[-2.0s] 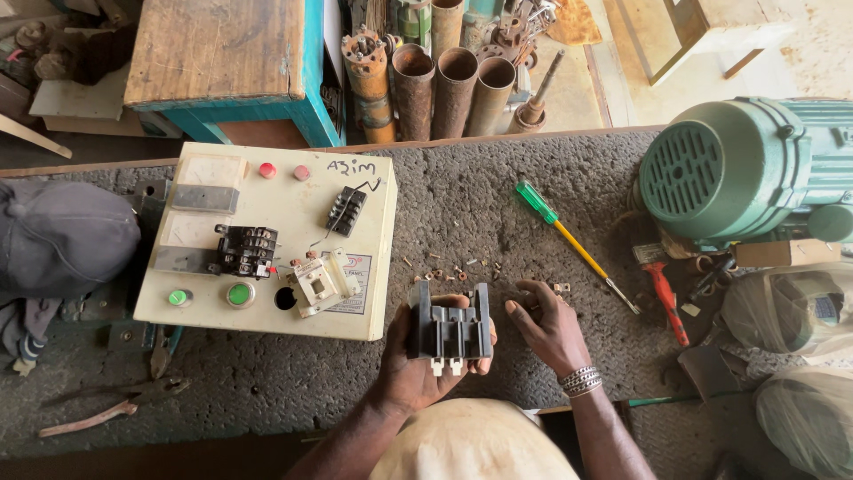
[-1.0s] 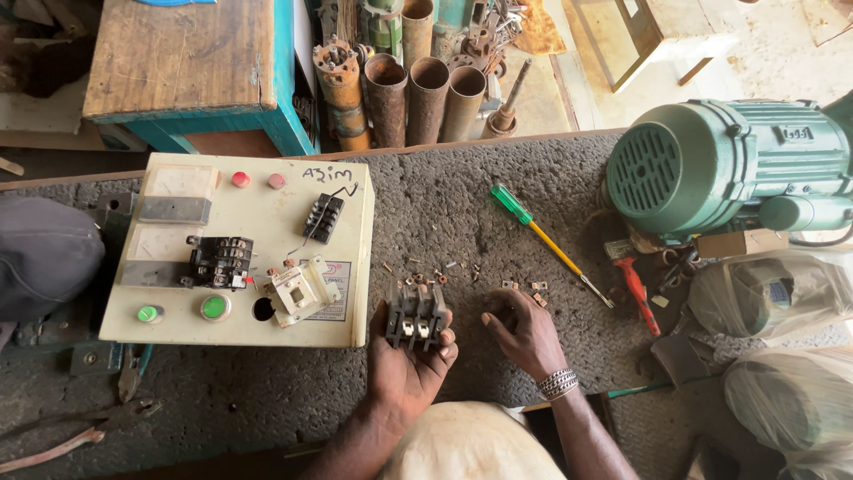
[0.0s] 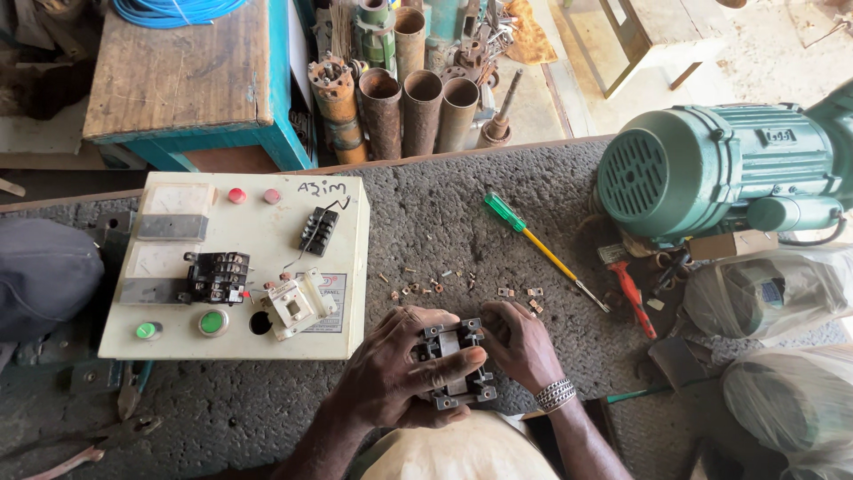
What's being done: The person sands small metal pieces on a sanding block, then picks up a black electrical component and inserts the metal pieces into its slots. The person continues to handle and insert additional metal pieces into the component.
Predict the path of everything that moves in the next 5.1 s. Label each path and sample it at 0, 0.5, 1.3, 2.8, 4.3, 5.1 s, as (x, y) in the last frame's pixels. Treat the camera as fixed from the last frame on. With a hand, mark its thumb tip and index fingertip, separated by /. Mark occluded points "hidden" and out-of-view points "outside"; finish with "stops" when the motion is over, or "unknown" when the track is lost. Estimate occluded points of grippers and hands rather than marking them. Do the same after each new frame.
black contactor housing: (453, 363) (456, 351) (405, 326) (414, 390) (320, 414) (454, 385)
white contactor coil with wire leads: (292, 307) (292, 307) (292, 307) (292, 307) (437, 311) (532, 309)
left hand: (468, 420)/(476, 358) (471, 403)/(423, 329) (385, 367)/(395, 281) (359, 375)/(411, 339) (272, 384)/(343, 365) (408, 357)/(459, 340)
right hand: (481, 332)/(487, 307) (493, 324)/(504, 289) (560, 289)/(580, 262) (482, 303)/(483, 288) (441, 326)/(458, 297) (523, 321)/(528, 284)

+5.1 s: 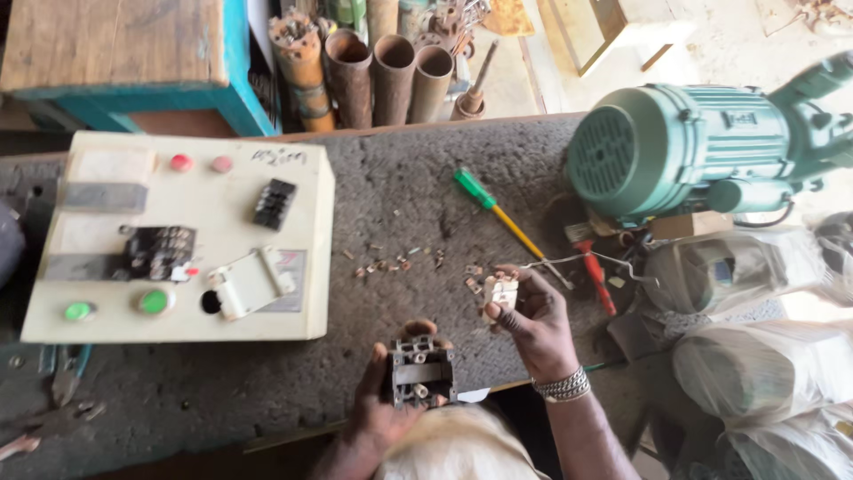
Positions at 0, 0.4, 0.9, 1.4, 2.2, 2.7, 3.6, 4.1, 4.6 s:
black contactor housing: (421, 372) (441, 375) (421, 369) (406, 359) (413, 342) (410, 336) stops
white contactor coil with wire leads: (500, 295) (525, 278) (521, 295) (526, 271) (522, 265) (526, 273) (566, 273) (534, 275) (541, 276)
left hand: (374, 344)/(427, 327) (393, 350)/(443, 329) (375, 344)/(427, 325) (365, 329)/(417, 317) (376, 310)/(425, 305) (375, 305)/(420, 300) stops
right hand: (491, 307)/(496, 270) (545, 282)/(524, 249) (538, 313)/(526, 271) (510, 291)/(522, 249) (508, 281)/(550, 243) (523, 284)/(533, 289) (560, 291)/(546, 237) (557, 280)/(537, 226) (562, 282)/(526, 239)

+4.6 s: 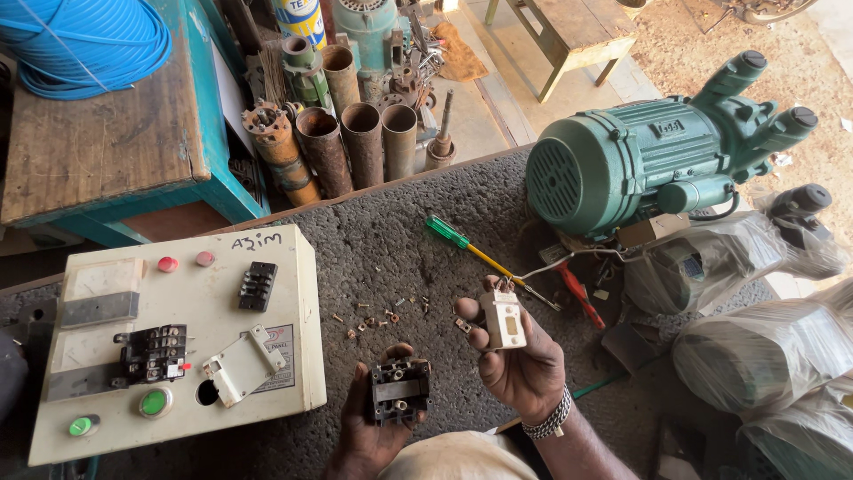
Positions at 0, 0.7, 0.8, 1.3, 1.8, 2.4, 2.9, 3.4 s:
white contactor coil with wire leads: (505, 320) (493, 325) (493, 325) (487, 325) (476, 333) (474, 344) (479, 345) (489, 335)
right hand: (530, 320)/(491, 281) (517, 326)/(492, 281) (516, 325)/(491, 281) (511, 329)/(486, 282) (494, 354)/(490, 292) (479, 372)/(485, 312) (483, 378)/(500, 309) (487, 367)/(497, 310)

